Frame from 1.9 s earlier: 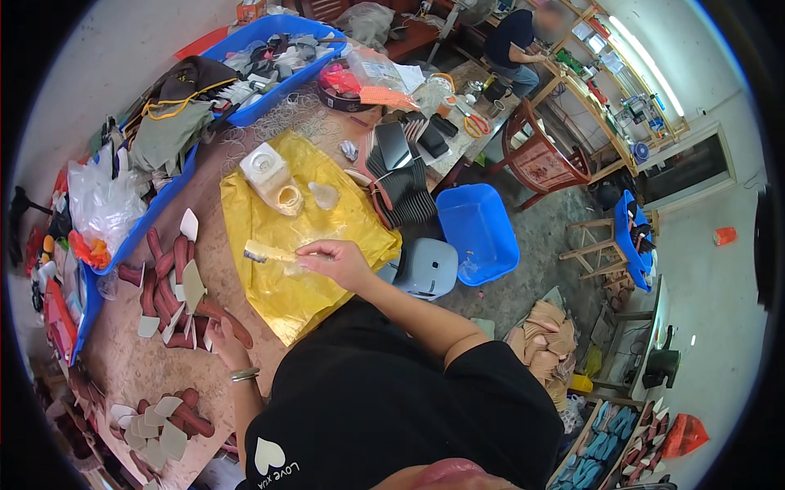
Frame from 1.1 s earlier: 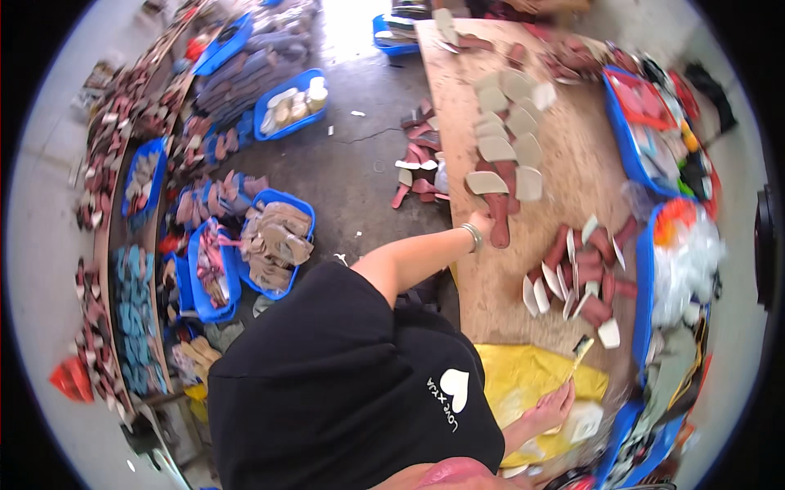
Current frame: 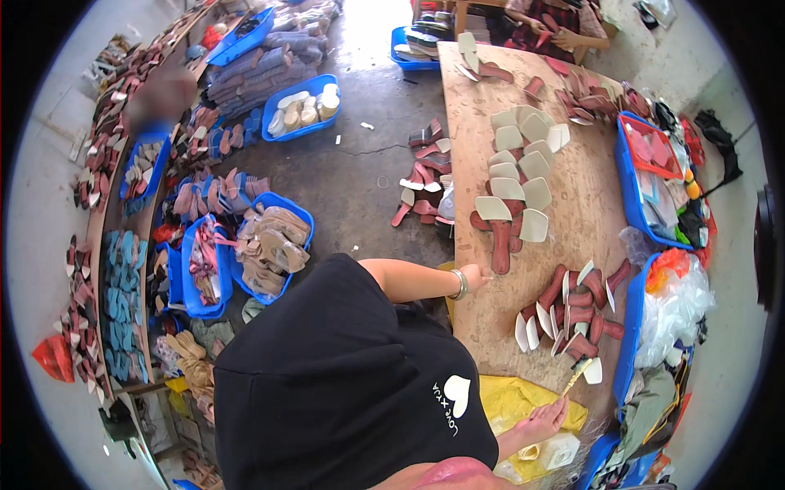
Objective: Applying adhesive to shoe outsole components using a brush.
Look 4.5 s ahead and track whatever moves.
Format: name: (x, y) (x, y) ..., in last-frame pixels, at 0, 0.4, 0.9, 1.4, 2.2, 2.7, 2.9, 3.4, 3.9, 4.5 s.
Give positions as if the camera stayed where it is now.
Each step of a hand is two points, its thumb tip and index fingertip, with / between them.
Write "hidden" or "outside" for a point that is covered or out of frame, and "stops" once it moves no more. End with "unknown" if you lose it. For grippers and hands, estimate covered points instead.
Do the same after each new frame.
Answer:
glue brush with pale yellow handle: (572, 382) (566, 408) (540, 431) (518, 438) (512, 450) (506, 455) (520, 449) (577, 427) (617, 380) outside
red shoe sole with white toe pad: (616, 279) (616, 279) (616, 279) (607, 276) (595, 301) (598, 323) (625, 322) (632, 306) (609, 339) (606, 345)
clear plastic bag: (635, 243) (635, 243) (635, 243) (635, 243) (635, 243) (635, 243) (569, 300) (565, 330) (533, 332) (497, 457)
left hand: (488, 282)/(482, 281) (527, 322)/(515, 326) (598, 299)/(600, 298) (595, 280)/(596, 276) (573, 295)/(584, 313) (590, 323)/(595, 318) (631, 322)/(615, 329) (643, 285)/(632, 317) (624, 315)/(620, 343) (611, 335)/(596, 346)
right hand: (562, 401)/(565, 394) (553, 427)/(557, 422) (523, 444)/(527, 442) (500, 447)/(499, 447) (493, 455)/(492, 453) (485, 464)/(487, 463) (499, 458)/(501, 458) (558, 426)/(562, 425) (594, 377)/(598, 373) outside

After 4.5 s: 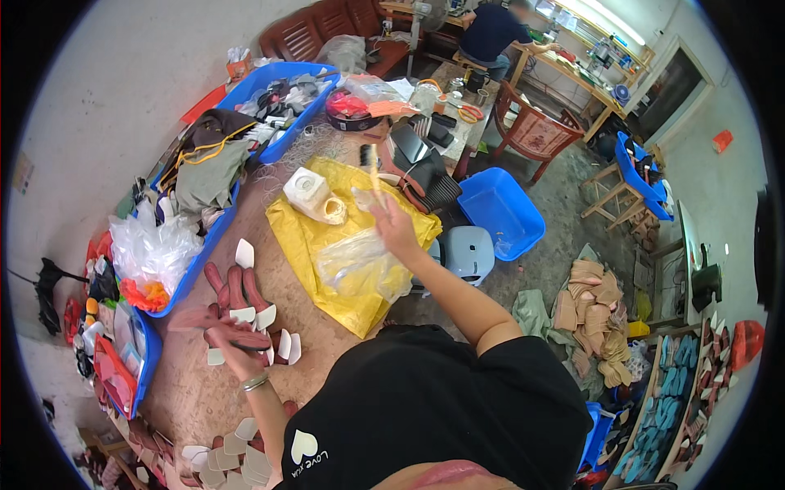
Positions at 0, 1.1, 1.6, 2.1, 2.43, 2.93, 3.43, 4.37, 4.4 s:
glue brush with pale yellow handle: (373, 175) (324, 198) (303, 201) (294, 200) (300, 192) (285, 200) (287, 192) (320, 180) (322, 178)
red shoe sole with white toe pad: (218, 326) (259, 337) stops
clear plastic bag: (362, 263) (334, 287) (322, 300) (149, 278) (190, 254) (193, 245) (192, 243) (174, 247) (174, 247)
left hand: (211, 329)/(229, 321) (307, 289)/(298, 269) (328, 291)/(325, 284) (157, 293)/(154, 289) (185, 279)/(185, 277) (186, 271)/(187, 272) (195, 265)/(193, 267) (174, 265)/(173, 258) (170, 266)/(170, 259)
right hand: (372, 208)/(373, 194) (340, 236)/(342, 212) (309, 230)/(298, 220) (298, 224)/(294, 216) (304, 214)/(303, 208) (288, 219)/(290, 212) (291, 212)/(293, 204) (321, 200)/(319, 189) (322, 200)/(320, 188)

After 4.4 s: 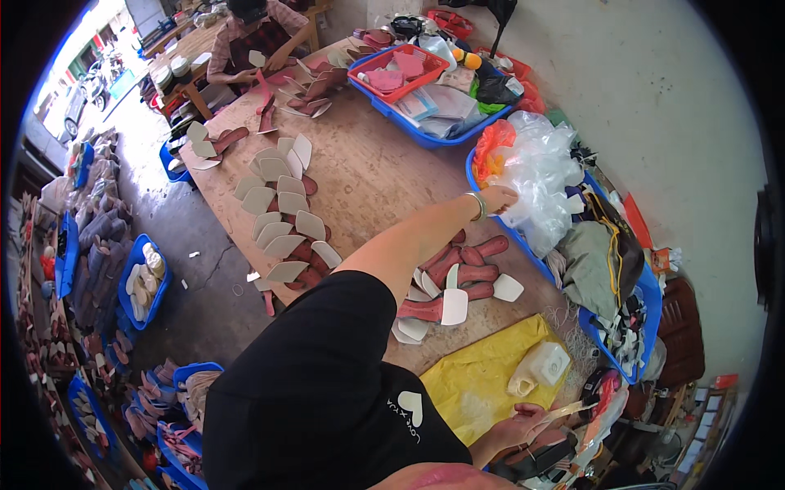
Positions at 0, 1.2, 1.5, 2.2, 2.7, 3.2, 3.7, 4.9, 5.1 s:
glue brush with pale yellow handle: (563, 412) (553, 423) (546, 423) (543, 420) (538, 437) (535, 438) (527, 450) (527, 438) (532, 424)
clear plastic bag: (531, 206) (566, 177) (568, 218) (541, 214) (552, 242) (553, 227) (559, 241) (546, 232) (546, 232)
left hand: (517, 203)/(522, 201) (576, 183)/(573, 181) (559, 238)/(560, 237) (526, 244)/(521, 249) (542, 295)/(545, 295) (528, 237)/(538, 233) (548, 250)/(550, 247) (436, 236)/(446, 236) (427, 261)/(433, 260)
right hand: (546, 412)/(554, 403) (532, 427)/(541, 418) (526, 424)/(533, 417) (524, 422)/(533, 415) (518, 437)/(525, 430) (513, 439)/(523, 431) (507, 449)/(515, 442) (511, 450)/(516, 439) (512, 442)/(514, 430)

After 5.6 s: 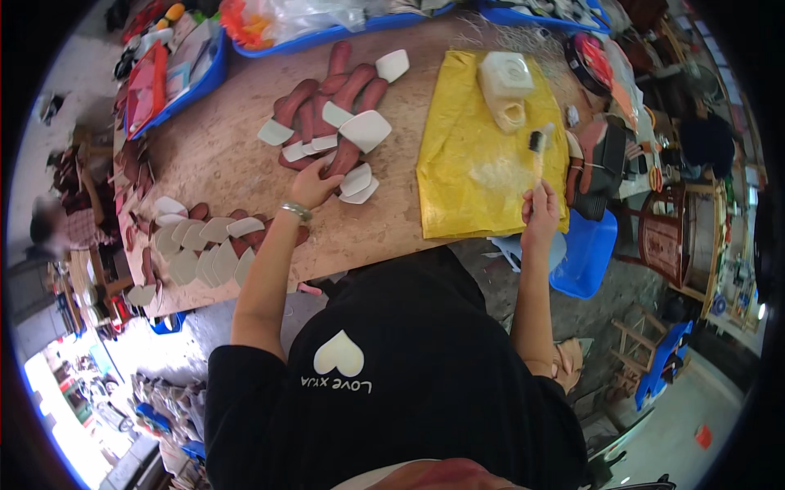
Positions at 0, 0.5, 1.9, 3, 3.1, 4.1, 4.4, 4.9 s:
glue brush with pale yellow handle: (537, 163) (522, 121) (504, 94) (506, 144) (502, 142) (436, 144) (407, 143) (418, 161)
red shoe sole with white toe pad: (347, 152) (396, 165) (456, 181) (411, 159) (411, 158) (401, 186) (400, 186) (340, 173)
left hand: (344, 179)/(329, 164) (387, 206)/(402, 183) (446, 201)/(455, 203) (391, 197)/(371, 171) (390, 196)/(370, 170) (374, 214)/(362, 180) (372, 213)/(360, 178) (344, 209)/(315, 191)
right hand: (538, 188)/(537, 181) (528, 131)/(527, 131) (513, 122)/(512, 115) (519, 160)/(518, 157) (518, 163)/(515, 158) (474, 147)/(465, 139) (457, 138)/(445, 132) (455, 173)/(449, 166)

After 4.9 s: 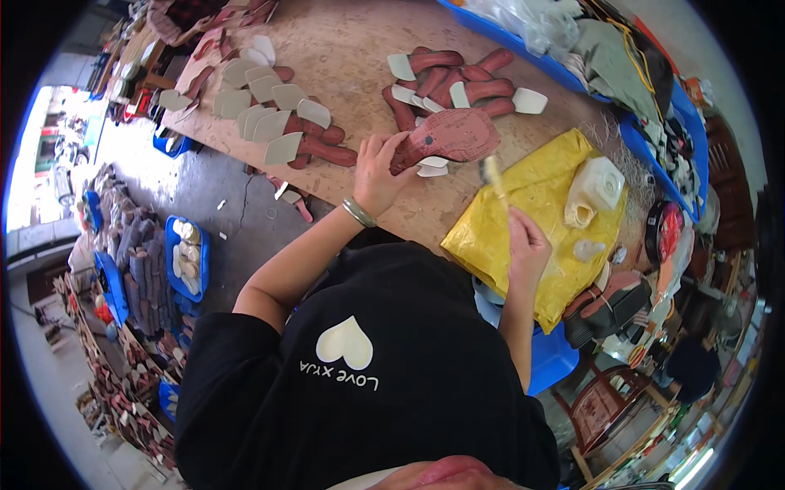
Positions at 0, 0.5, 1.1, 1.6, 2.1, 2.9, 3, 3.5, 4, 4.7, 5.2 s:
glue brush with pale yellow handle: (497, 184) (481, 158) (468, 144) (433, 123) (483, 135) (563, 253) (578, 234) (581, 223) (559, 223) (574, 200) (532, 192)
red shoe sole with white toe pad: (439, 138) (384, 121) (235, 152) (235, 125) (226, 120) stops
red shoe sole with white toe pad: (426, 61) (426, 61) (426, 61) (426, 61) (426, 61) (393, 57) (398, 51) (440, 99) (519, 205) (509, 208) (498, 204)
left hand: (413, 169)/(405, 135) (369, 166)/(350, 152) (238, 164)/(234, 156) (240, 136)/(233, 135) (215, 63)/(215, 55) (411, 52)/(422, 51) (403, 35)/(411, 30) (437, 112)/(439, 120) (513, 219)/(509, 225) (508, 214)/(504, 225) (494, 203)/(502, 217)
right hand: (517, 217)/(515, 208) (493, 193)/(492, 182) (482, 174)/(482, 163) (447, 149)/(446, 139) (481, 168)/(485, 161) (556, 273)/(559, 272) (570, 255)/(572, 253) (579, 233)/(578, 233) (554, 253)/(557, 248) (573, 230)/(578, 224) (537, 226)/(541, 217)

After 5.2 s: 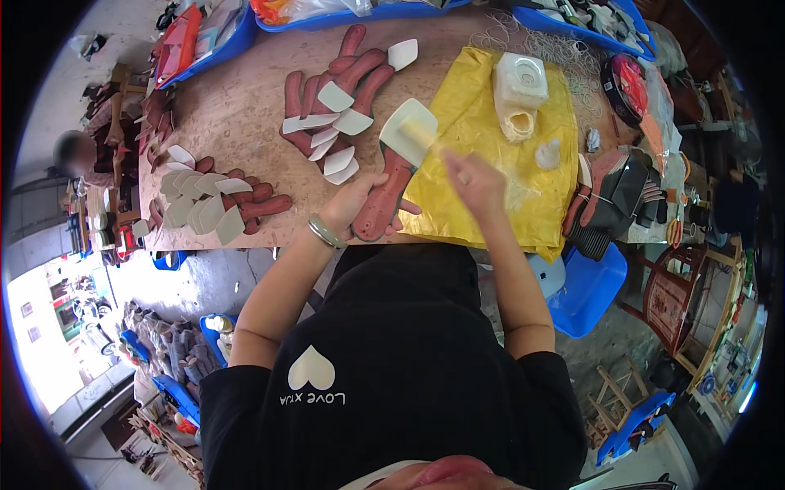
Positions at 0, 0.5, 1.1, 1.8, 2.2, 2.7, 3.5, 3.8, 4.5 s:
glue brush with pale yellow handle: (426, 137) (524, 130) (476, 155) (432, 124) (382, 144) (439, 158) (307, 112) (241, 139) (229, 142)
red shoe sole with white toe pad: (394, 171) (394, 155) (390, 135) (380, 159) (383, 168) (366, 149) (257, 188) (170, 251) (208, 233)
left hand: (383, 174)/(407, 180) (376, 191)/(358, 154) (370, 167)/(354, 142) (356, 185)/(344, 152) (354, 186)/(347, 152) (345, 181)/(329, 152) (254, 219)/(222, 205) (176, 254)/(175, 253) (209, 232)/(210, 225)
right hand: (453, 166)/(451, 155) (530, 145)/(531, 145) (494, 183)/(495, 174) (468, 139)/(463, 131) (429, 145)/(419, 137) (479, 174)/(472, 163) (338, 123)/(333, 112) (261, 154)/(260, 141) (238, 159)/(241, 146)

